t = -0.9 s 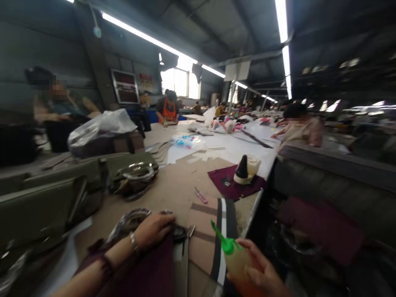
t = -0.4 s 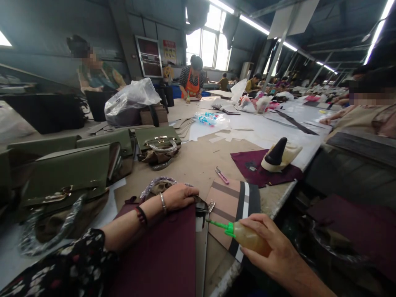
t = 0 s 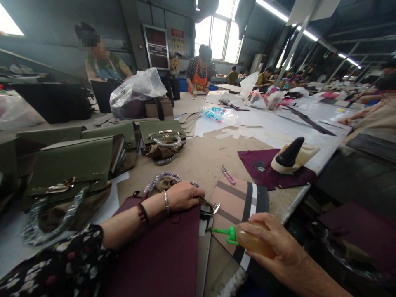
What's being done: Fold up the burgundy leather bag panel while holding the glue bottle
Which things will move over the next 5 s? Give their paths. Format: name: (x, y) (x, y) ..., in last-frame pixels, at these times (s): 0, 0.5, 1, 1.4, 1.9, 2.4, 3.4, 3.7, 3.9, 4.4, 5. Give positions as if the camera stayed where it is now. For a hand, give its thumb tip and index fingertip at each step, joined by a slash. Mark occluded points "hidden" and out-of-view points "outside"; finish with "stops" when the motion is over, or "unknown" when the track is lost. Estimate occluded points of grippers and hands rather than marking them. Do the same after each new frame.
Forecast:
glue bottle with green nozzle: (251, 240) (251, 232) (252, 229) (252, 229) (250, 241) (243, 287) (238, 277) (238, 266) (241, 256) (235, 255) (237, 259)
burgundy leather bag: (160, 246) (159, 245) (160, 245) (159, 245) (157, 250) (151, 257) (136, 254) (141, 233) (140, 237) (133, 245) (126, 254)
left hand: (199, 201)/(196, 204) (200, 202)/(196, 205) (199, 204)/(195, 204) (199, 205)/(195, 204) (199, 205)/(196, 206) (199, 205)/(196, 208) (188, 190)/(184, 194) (184, 177)/(180, 183) (186, 185)/(183, 190) (182, 186)/(178, 191) (176, 206)/(178, 212)
right hand: (251, 240)/(240, 226) (253, 236)/(242, 225) (256, 235)/(243, 225) (255, 237)/(244, 225) (254, 250)/(243, 233) (252, 295)/(235, 270) (246, 285)/(230, 262) (246, 275)/(232, 253) (246, 263)/(236, 244) (240, 262)/(230, 243) (240, 266)/(233, 247)

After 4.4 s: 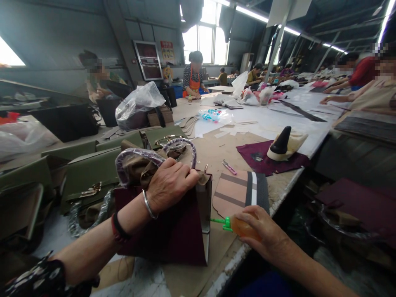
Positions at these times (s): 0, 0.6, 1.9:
glue bottle with green nozzle: (241, 226) (244, 227) (251, 237)
burgundy leather bag: (165, 216) (163, 217) (185, 213)
left hand: (193, 173)/(191, 177) (191, 185)/(193, 190) (184, 191)/(190, 197)
right hand: (247, 232)/(236, 216) (247, 234)/(238, 218) (246, 250)/(241, 226)

